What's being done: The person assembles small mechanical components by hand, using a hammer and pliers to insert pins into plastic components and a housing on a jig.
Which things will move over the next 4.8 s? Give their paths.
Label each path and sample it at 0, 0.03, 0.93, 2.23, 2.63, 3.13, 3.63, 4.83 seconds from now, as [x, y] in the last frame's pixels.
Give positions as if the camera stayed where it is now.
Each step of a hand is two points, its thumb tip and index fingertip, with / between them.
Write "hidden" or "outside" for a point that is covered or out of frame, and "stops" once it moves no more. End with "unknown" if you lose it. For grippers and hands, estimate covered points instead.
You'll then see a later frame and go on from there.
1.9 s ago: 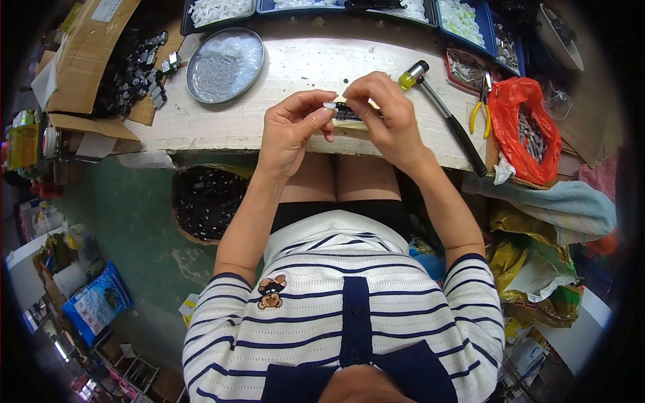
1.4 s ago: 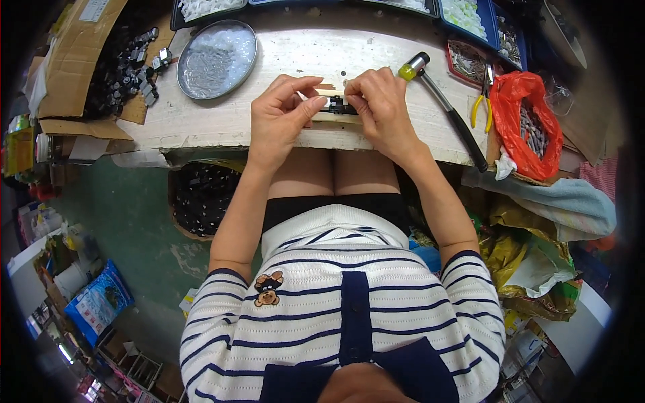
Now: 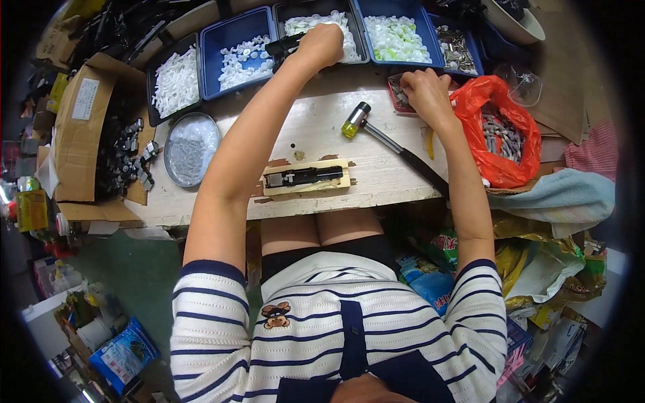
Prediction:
thin metal pin: hidden hidden [307, 159] [299, 169] hidden hidden hidden hidden
left hand: [341, 52]/[335, 48] [339, 51]/[334, 47] [303, 173]/[299, 166] [290, 173]/[294, 167] [293, 184]/[293, 167] [317, 162]/[316, 154] [392, 51]/[391, 47] [301, 168]/[304, 159]
right hand: [409, 90]/[406, 87] [409, 89]/[407, 86] [310, 151]/[311, 152] [307, 173]/[307, 170] [311, 178]/[310, 176] [394, 120]/[393, 116] [404, 98]/[401, 93] [325, 152]/[322, 152]

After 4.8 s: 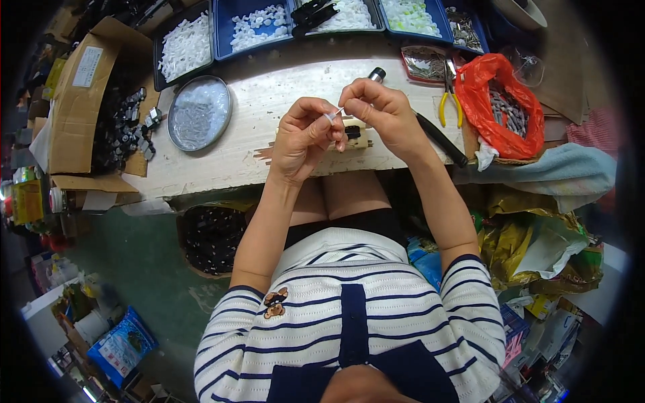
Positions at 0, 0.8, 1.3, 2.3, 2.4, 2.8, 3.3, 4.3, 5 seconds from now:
small greenish-white plastic gear: [332, 117] [321, 124] [310, 135] hidden hidden hidden hidden hidden hidden
thin metal pin: [340, 111] [324, 120] hidden hidden hidden hidden hidden hidden hidden
grey plastic rod piece: hidden hidden hidden hidden hidden hidden [503, 98] [467, 88] [320, 131]
small white plastic insert: hidden hidden hidden hidden hidden hidden [186, 55] [191, 133] [303, 130]
left hand: [323, 119]/[326, 111] [319, 136]/[314, 119] [305, 136]/[304, 125] [320, 140]/[317, 135] [323, 139]/[323, 135] [282, 108]/[276, 98] [188, 54]/[183, 52] [194, 136]/[193, 129] [296, 138]/[298, 129]
right hand: [348, 105]/[343, 106] [334, 121]/[328, 118] [333, 136]/[334, 132] [468, 88]/[468, 82] [499, 97]/[500, 90] [495, 107]/[498, 95] [502, 101]/[505, 95] [468, 95]/[466, 81] [344, 136]/[330, 125]

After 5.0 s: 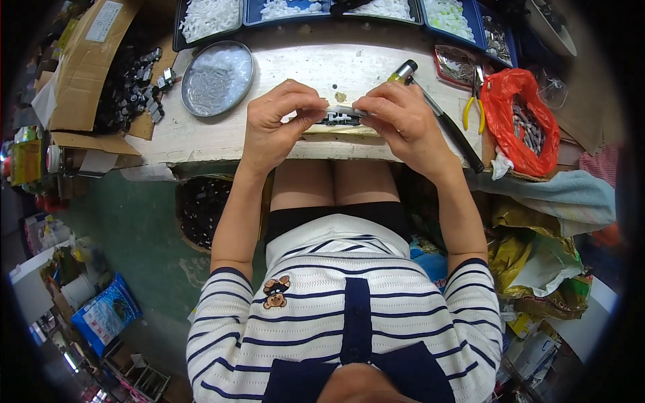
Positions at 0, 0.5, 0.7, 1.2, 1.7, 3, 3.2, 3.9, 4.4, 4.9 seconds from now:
black plastic housing cover: hidden hidden hidden hidden hidden hidden outside [388, 106] [353, 105] [330, 113]
black plastic housing cover: hidden hidden hidden hidden hidden hidden outside [371, 60] stops
grey plastic rod piece: [350, 111] [373, 115] [374, 117] [365, 115] [365, 116] [369, 119] [369, 119] hidden hidden hidden
small white plastic insert: [331, 108] [318, 113] [326, 113] [344, 113] [349, 115] hidden hidden hidden hidden hidden
left hand: [321, 114]/[327, 106] [334, 122]/[340, 106] [337, 123]/[337, 103] [345, 124]/[343, 107] [343, 122]/[343, 118] [341, 133]/[344, 126] [340, 129]/[342, 125] [361, 108]/[352, 77] [288, 111]/[284, 95] [311, 125]/[309, 103]
right hand: [372, 120]/[360, 106] [390, 123]/[381, 110] [397, 125]/[388, 110] [386, 123]/[377, 110] [392, 125]/[383, 117] outside outside [379, 107]/[365, 91] [356, 118]/[356, 96] [340, 125]/[339, 109]

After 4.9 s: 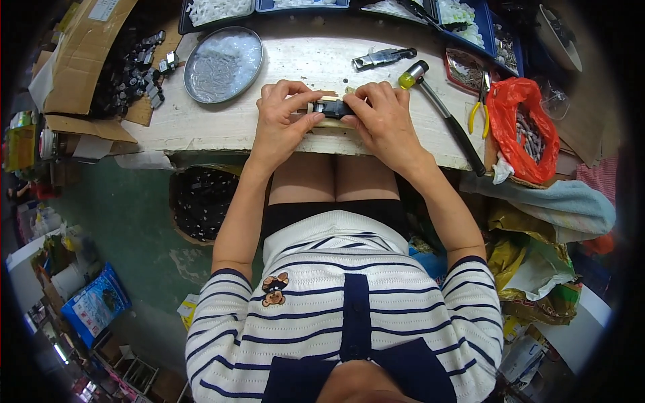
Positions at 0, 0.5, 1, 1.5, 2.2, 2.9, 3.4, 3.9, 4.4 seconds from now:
yellow-faced hammer with black handle: [446, 115] [446, 115] [447, 113] [433, 134] [425, 137] [408, 110] [379, 123] [409, 124] [449, 122]
black plastic housing base: [335, 116] [335, 116] [335, 116] [335, 116] [335, 116] [335, 116] [335, 116] [360, 118] [331, 93]
black plastic housing cover: [342, 108] [343, 109] [363, 110] [367, 113] [363, 109] [352, 112] [343, 114] [366, 113] [341, 88]
left hand: [320, 119]/[320, 96] [318, 119]/[318, 99] [320, 120]/[358, 111] [325, 117]/[354, 110] [321, 108]/[352, 84] [321, 121]/[325, 76] [294, 132]/[283, 83] [350, 127]/[358, 80] [330, 81]/[336, 58]
right hand: [350, 120]/[350, 105] [352, 120]/[351, 105] [435, 107]/[438, 94] [424, 137]/[426, 131] [413, 133]/[419, 133] [386, 97]/[386, 93] [369, 121]/[367, 115] [401, 116]/[403, 111] [472, 111]/[485, 111]

